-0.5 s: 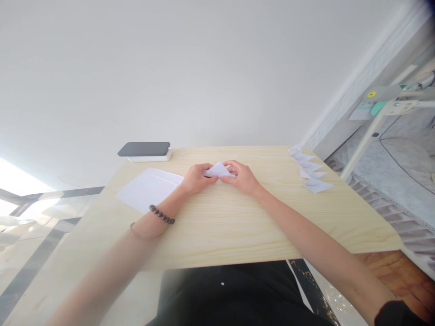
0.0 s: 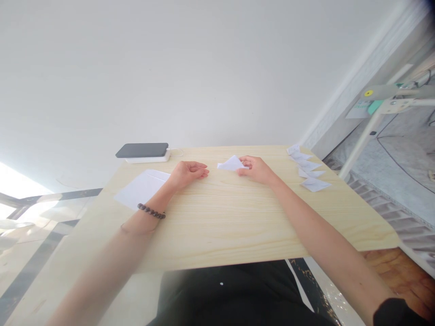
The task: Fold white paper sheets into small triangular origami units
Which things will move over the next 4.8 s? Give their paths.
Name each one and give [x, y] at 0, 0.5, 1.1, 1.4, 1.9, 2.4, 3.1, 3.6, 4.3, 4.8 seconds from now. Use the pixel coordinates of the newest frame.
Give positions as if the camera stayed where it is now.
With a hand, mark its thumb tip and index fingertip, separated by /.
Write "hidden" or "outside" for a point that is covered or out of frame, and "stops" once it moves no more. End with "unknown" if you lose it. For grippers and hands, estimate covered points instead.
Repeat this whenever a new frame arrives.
white folded paper triangle: [232, 164] [218, 172] [222, 172] [223, 174] [218, 172] [216, 173] [217, 174] [218, 172] [217, 166] [216, 170]
left hand: [208, 172]/[209, 169] [215, 178]/[216, 173] [214, 181]/[216, 179] [213, 184]/[221, 181] [220, 180]/[217, 183] [218, 183]/[217, 183] [218, 183]/[217, 184] [216, 182]/[217, 182] [216, 175]/[216, 175] [219, 179]/[218, 180]
right hand: [238, 173]/[235, 163] [226, 180]/[222, 170] [230, 179]/[225, 169] [232, 179]/[226, 169] [225, 180]/[220, 169] [232, 182]/[221, 173] [227, 182]/[224, 182] [228, 177]/[225, 173] [227, 177]/[222, 164] [224, 176]/[221, 171]

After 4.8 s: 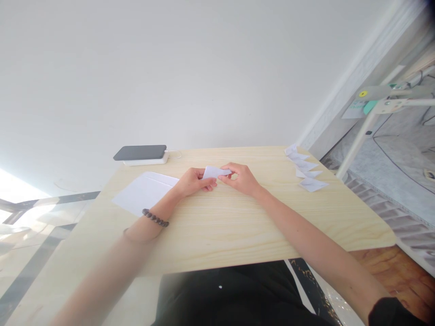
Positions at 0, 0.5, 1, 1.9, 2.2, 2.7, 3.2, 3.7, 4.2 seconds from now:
left hand: [217, 181]/[216, 182] [215, 181]/[215, 185] [215, 179]/[215, 184] [215, 179]/[215, 184] [216, 180]/[216, 184] [213, 176]/[215, 179] [214, 172]/[212, 164] [211, 169]/[212, 170] [217, 176]/[215, 168]
right hand: [222, 178]/[219, 173] [224, 178]/[217, 171] [226, 179]/[218, 172] [229, 183]/[219, 170] [226, 179]/[220, 175] [229, 171]/[227, 173] [228, 170]/[226, 174] [227, 169]/[225, 175] [226, 170]/[229, 179]

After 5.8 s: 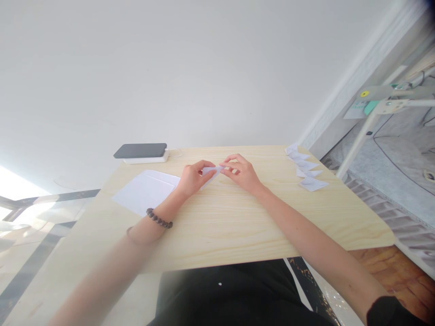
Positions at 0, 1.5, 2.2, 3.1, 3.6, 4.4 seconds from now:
white folded paper triangle: [213, 168] [215, 168] [212, 170] [203, 184] [202, 185] [205, 188]
left hand: [216, 172]/[214, 168] [212, 172]/[214, 170] [210, 175]/[212, 165] [214, 173]/[215, 177] [213, 175]/[215, 182] [216, 177]/[216, 181]
right hand: [224, 173]/[220, 167] [224, 170]/[221, 172] [224, 170]/[221, 165] [220, 176]/[218, 176] [221, 176]/[216, 178] [223, 181]/[222, 188]

